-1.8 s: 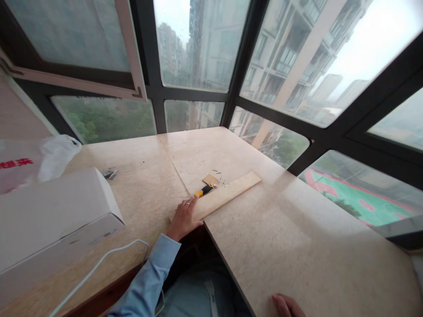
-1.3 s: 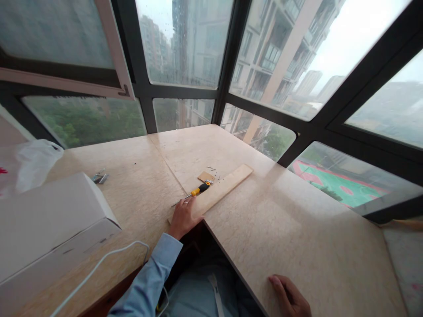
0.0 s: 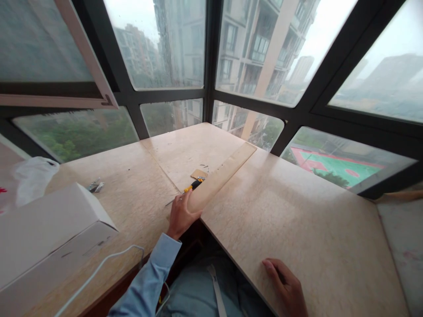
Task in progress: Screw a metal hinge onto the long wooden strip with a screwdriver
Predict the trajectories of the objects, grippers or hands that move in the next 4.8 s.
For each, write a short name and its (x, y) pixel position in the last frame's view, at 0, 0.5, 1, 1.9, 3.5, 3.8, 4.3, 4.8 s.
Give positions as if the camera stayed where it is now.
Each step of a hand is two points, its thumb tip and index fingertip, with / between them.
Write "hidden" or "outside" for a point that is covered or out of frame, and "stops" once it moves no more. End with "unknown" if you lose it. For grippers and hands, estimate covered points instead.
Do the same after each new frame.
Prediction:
long wooden strip: (219, 178) (298, 201) (364, 256) (374, 296) (367, 280) stops
small metal hinge: (201, 180) (201, 180) (201, 180) (201, 180) (201, 180) (201, 180) (202, 178) (211, 180)
left hand: (199, 209)/(192, 190) (269, 241)/(255, 217) (320, 300)/(304, 264) outside (204, 204)/(205, 207) (203, 205)/(205, 205) (201, 200)/(202, 201) (202, 201)/(203, 201)
right hand: (267, 264)/(264, 266) (315, 264)/(302, 252) (350, 286)/(344, 276) outside/(373, 310) (256, 263)/(254, 268) (229, 222)/(228, 218) (205, 181)/(203, 178) (211, 180)/(209, 181)

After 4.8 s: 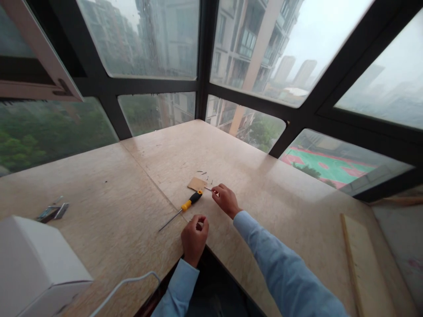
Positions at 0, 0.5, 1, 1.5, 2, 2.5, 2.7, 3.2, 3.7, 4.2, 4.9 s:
small metal hinge: (212, 191) (280, 217) (359, 253) (348, 251) (356, 270) (353, 270) (354, 268) (354, 268) (352, 267) (348, 266) (348, 267)
left hand: (205, 220)/(205, 219) (258, 221)/(252, 217) (373, 261)/(364, 258) (362, 260)/(349, 256) (359, 271)/(350, 274) (358, 271)/(348, 276) (360, 271)/(349, 278) (361, 271)/(350, 277) (357, 269)/(348, 274) (357, 269)/(347, 274) (355, 270)/(349, 277)
right hand: (213, 192)/(211, 193) (290, 224)/(283, 226) (375, 263)/(357, 259) (372, 272)/(367, 259) (356, 275)/(355, 259) (353, 276)/(355, 261) (354, 277)/(354, 260) (353, 275)/(356, 261) (354, 276)/(353, 260) (351, 275)/(350, 260) (349, 276)/(349, 262)

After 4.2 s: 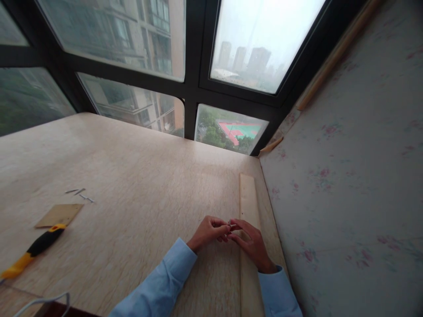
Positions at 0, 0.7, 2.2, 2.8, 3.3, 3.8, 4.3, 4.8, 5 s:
left hand: (232, 228)/(232, 232) (231, 230)/(231, 237) (227, 232)/(228, 234) (228, 231)/(226, 232) (230, 232)/(229, 235) (231, 228)/(227, 231) (232, 234)/(229, 225) (233, 232)/(231, 226) (235, 237)/(233, 229)

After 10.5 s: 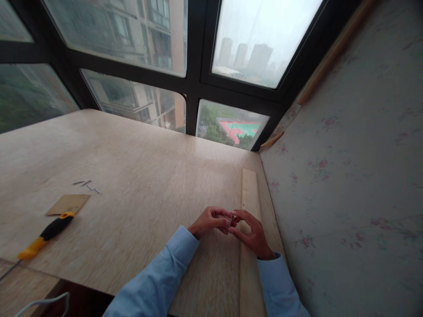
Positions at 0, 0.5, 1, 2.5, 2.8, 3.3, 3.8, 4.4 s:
small metal hinge: (232, 219) (231, 220) (230, 218) (238, 216) (243, 211) (243, 206) (243, 208) (244, 217)
left hand: (232, 223)/(234, 218) (231, 224)/(234, 219) (230, 221)/(229, 218) (237, 218)/(234, 216) (246, 214)/(243, 213) (243, 205)/(241, 203) (240, 202)/(238, 202) (241, 215)/(240, 207)
right hand: (231, 229)/(233, 213) (230, 229)/(232, 213) (231, 228)/(233, 212) (243, 216)/(242, 210) (246, 210)/(246, 208) (246, 211)/(246, 202) (245, 212)/(243, 207) (243, 217)/(256, 200)

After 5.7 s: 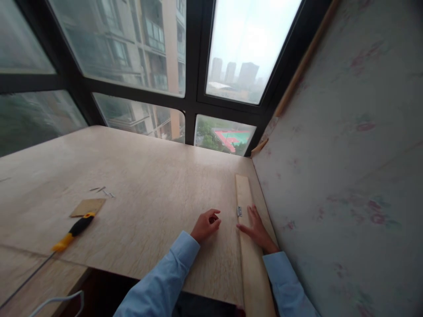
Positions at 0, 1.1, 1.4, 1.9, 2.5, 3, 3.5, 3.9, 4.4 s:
small square wooden piece: (88, 207) (88, 207) (88, 207) (93, 210) (111, 215) (129, 215) (159, 218) (202, 221) (217, 222)
left hand: (221, 221)/(221, 214) (122, 237)/(132, 232) (124, 238)/(133, 232) (128, 241)/(135, 233) (128, 240)/(135, 233) (126, 240)/(133, 232) (125, 239)/(131, 232) (129, 236)/(131, 231) (213, 224)/(208, 219)
right hand: (239, 223)/(247, 207) (138, 226)/(139, 226) (110, 215)/(112, 218) (102, 217)/(97, 214) (113, 224)/(113, 220) (137, 223)/(136, 219) (167, 224)/(163, 209) (210, 232)/(210, 212) (225, 236)/(227, 213)

